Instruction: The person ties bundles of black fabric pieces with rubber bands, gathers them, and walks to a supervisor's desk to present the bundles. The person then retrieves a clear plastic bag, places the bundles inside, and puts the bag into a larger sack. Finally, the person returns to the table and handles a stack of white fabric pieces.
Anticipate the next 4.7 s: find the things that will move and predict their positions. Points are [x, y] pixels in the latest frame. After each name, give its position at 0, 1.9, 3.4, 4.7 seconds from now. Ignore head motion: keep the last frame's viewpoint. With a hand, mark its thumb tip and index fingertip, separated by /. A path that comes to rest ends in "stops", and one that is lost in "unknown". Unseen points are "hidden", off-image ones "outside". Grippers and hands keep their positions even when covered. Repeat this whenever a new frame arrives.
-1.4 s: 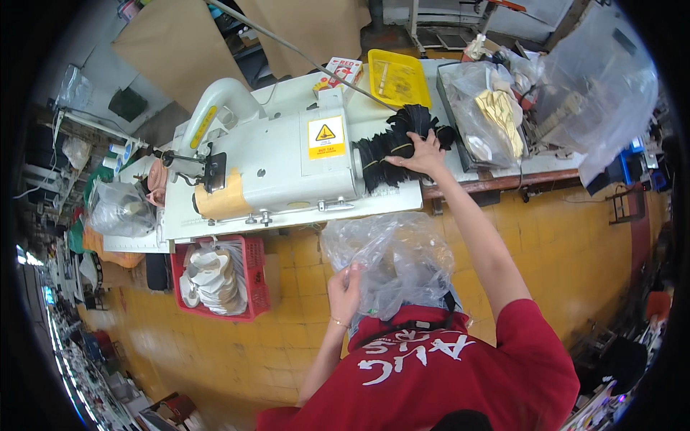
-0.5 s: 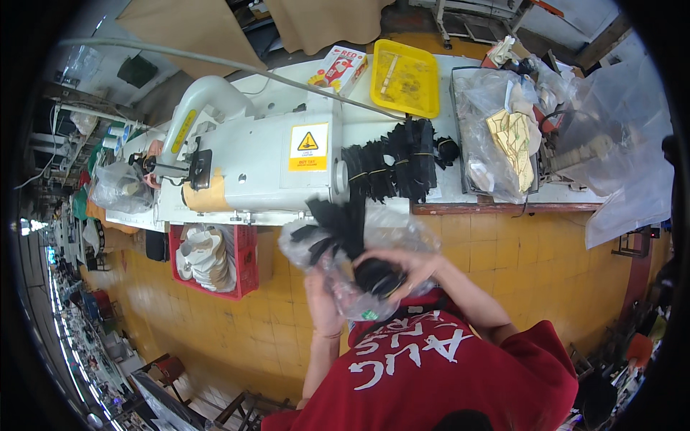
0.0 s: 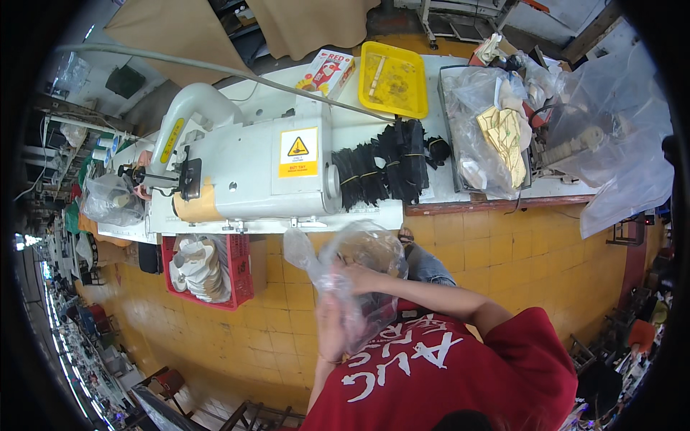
bundle of black fabric strips: [372, 302] [357, 258] hidden hidden
bundle of black fabric strips: [406, 158] [431, 169] hidden hidden
bundle of black fabric strips: [360, 176] [360, 176] [351, 173] [309, 373]
small clear plastic bag: [361, 275] [368, 272] [350, 272] [282, 425]
left hand: [323, 295]/[331, 273] [319, 268]/[326, 244] [343, 235]/[344, 215] [259, 429]/[276, 423]
right hand: [338, 288]/[339, 266] [443, 181]/[436, 165] [336, 201]/[357, 150] [328, 400]/[302, 395]

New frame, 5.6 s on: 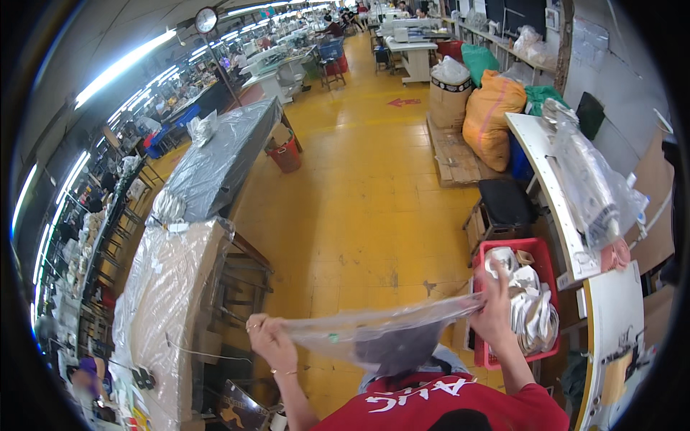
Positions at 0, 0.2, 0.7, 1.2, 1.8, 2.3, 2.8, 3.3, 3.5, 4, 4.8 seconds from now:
small clear plastic bag: [386, 336] [405, 231] [444, 120] [493, 80] [519, 84] [531, 97] [527, 96] [522, 90] [520, 95] [520, 97] [523, 122]
left hand: [272, 316]/[282, 326] [298, 225]/[324, 222] [432, 123]/[446, 130] [479, 74]/[485, 78] [519, 81]/[527, 83] [530, 105]/[538, 102] [531, 96]/[529, 104] [528, 95]/[531, 99] [527, 100]/[531, 98] [532, 106]/[531, 103] [514, 115]/[514, 115]
right hand: [464, 304]/[464, 294] [469, 220]/[478, 227] [444, 107]/[460, 113] [525, 90]/[526, 94] [551, 102]/[549, 107] [527, 86]/[530, 84] [534, 92]/[535, 94] [522, 92]/[531, 91] [525, 106]/[534, 102] [540, 106]/[539, 111] [551, 145]/[552, 150]

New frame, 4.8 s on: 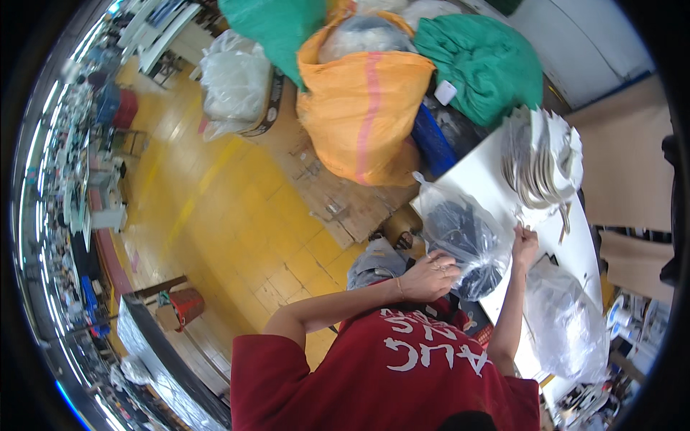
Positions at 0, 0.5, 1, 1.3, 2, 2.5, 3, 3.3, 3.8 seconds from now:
small clear plastic bag: [464, 239] [482, 244] [483, 243] [496, 235] [492, 195] stops
orange woven sack: [364, 113] [364, 113] [364, 113] [364, 113] [364, 113] [364, 113] [349, 110] [353, 105] [353, 100]
left hand: [449, 286]/[448, 281] [476, 249]/[465, 254] [531, 243]/[524, 241] [540, 304]/[559, 270] outside [365, 0]/outside [351, 49]/[349, 47] [356, 49]/[349, 47] [344, 61]/[328, 57]
right hand: [518, 224]/[518, 228] [551, 243]/[535, 250] [497, 258]/[512, 239] [532, 233]/[535, 236] [510, 244]/[544, 265] [532, 283]/[536, 312] [494, 181]/[528, 175] [385, 24]/[400, 30] [361, 35]/[394, 50]

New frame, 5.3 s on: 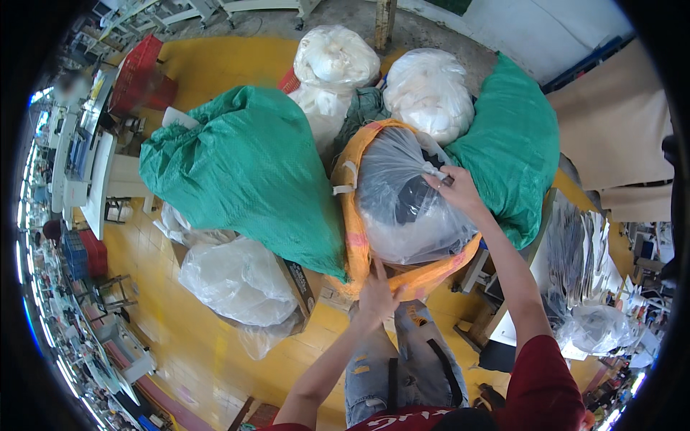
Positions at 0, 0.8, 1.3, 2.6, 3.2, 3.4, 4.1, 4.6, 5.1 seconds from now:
small clear plastic bag: [556, 309] [556, 309] [556, 309] [556, 309] [545, 317] [548, 314] [427, 206] [398, 259] [430, 262]
large translucent plastic bag: [410, 199] [420, 202] [415, 201] [415, 204] [415, 204] [410, 205] [375, 219] [409, 213] [409, 228]
left hand: [407, 284]/[377, 262] [425, 184]/[419, 161] [419, 179]/[418, 165] [392, 279]/[394, 268] [443, 293]/[451, 254] [429, 293]/[450, 270] [427, 297]/[447, 280] [409, 308]/[415, 299] [398, 309]/[394, 303]
right hand: [421, 180]/[441, 186] [423, 155]/[444, 169] [420, 180]/[440, 184] [493, 301]/[510, 277] [534, 340]/[564, 325] [546, 338]/[558, 331] [475, 248]/[477, 226] [426, 283]/[412, 238] [408, 273]/[401, 264]

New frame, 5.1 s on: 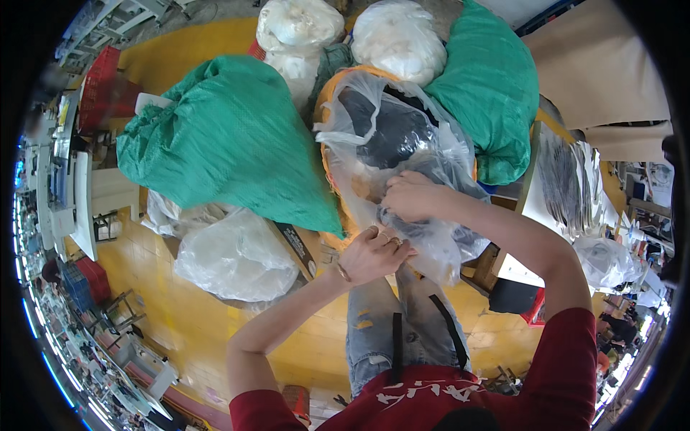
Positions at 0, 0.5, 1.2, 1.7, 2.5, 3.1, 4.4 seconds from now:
small clear plastic bag: [426, 199] [414, 198] [410, 185] [417, 189] hidden hidden hidden
large translucent plastic bag: [399, 167] [393, 162] [397, 145] [401, 153] [402, 157] [396, 157] [393, 151]
left hand: [402, 253]/[397, 247] [401, 260]/[395, 253] [412, 241]/[407, 233] [396, 211]/[388, 180] [363, 60]/[359, 51] [380, 97]/[381, 108] [353, 117]/[346, 120]
right hand: [405, 215]/[397, 208] [420, 220]/[405, 187] [362, 208]/[363, 194] [467, 208]/[473, 200] [367, 113]/[375, 98] [383, 87]/[385, 81] [371, 101]/[380, 105]

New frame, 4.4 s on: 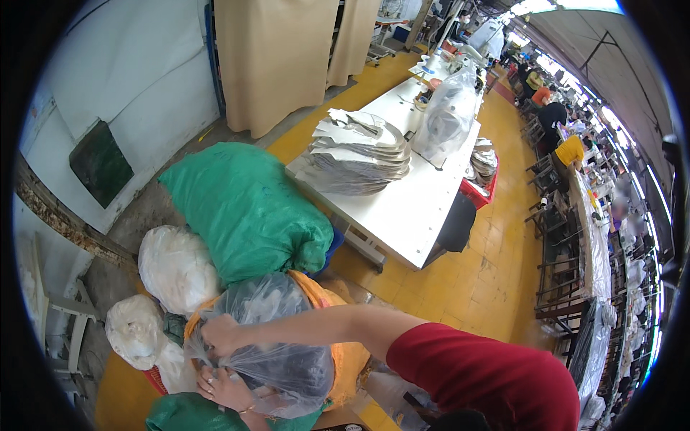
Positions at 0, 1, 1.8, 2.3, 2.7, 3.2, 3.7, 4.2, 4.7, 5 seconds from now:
orange woven sack: [343, 350] [343, 350] [343, 350] [343, 350] [343, 350] [343, 350] [351, 344] [413, 317] hidden hidden
left hand: [223, 370]/[224, 378] [229, 360]/[223, 353] [209, 357]/[204, 350] [217, 359]/[207, 355] [207, 362]/[201, 358] [228, 375]/[223, 373] [274, 378]/[265, 376] [438, 337]/[432, 329] [498, 294]/[491, 289] [492, 269]/[483, 267]
right hand: [213, 350]/[219, 342] [218, 369]/[221, 351] [219, 354]/[222, 351] [210, 353]/[208, 355] [210, 358]/[207, 355] [212, 353]/[211, 344] [331, 320]/[329, 316] [474, 327]/[472, 325] [529, 323]/[526, 324] [509, 325]/[506, 328]

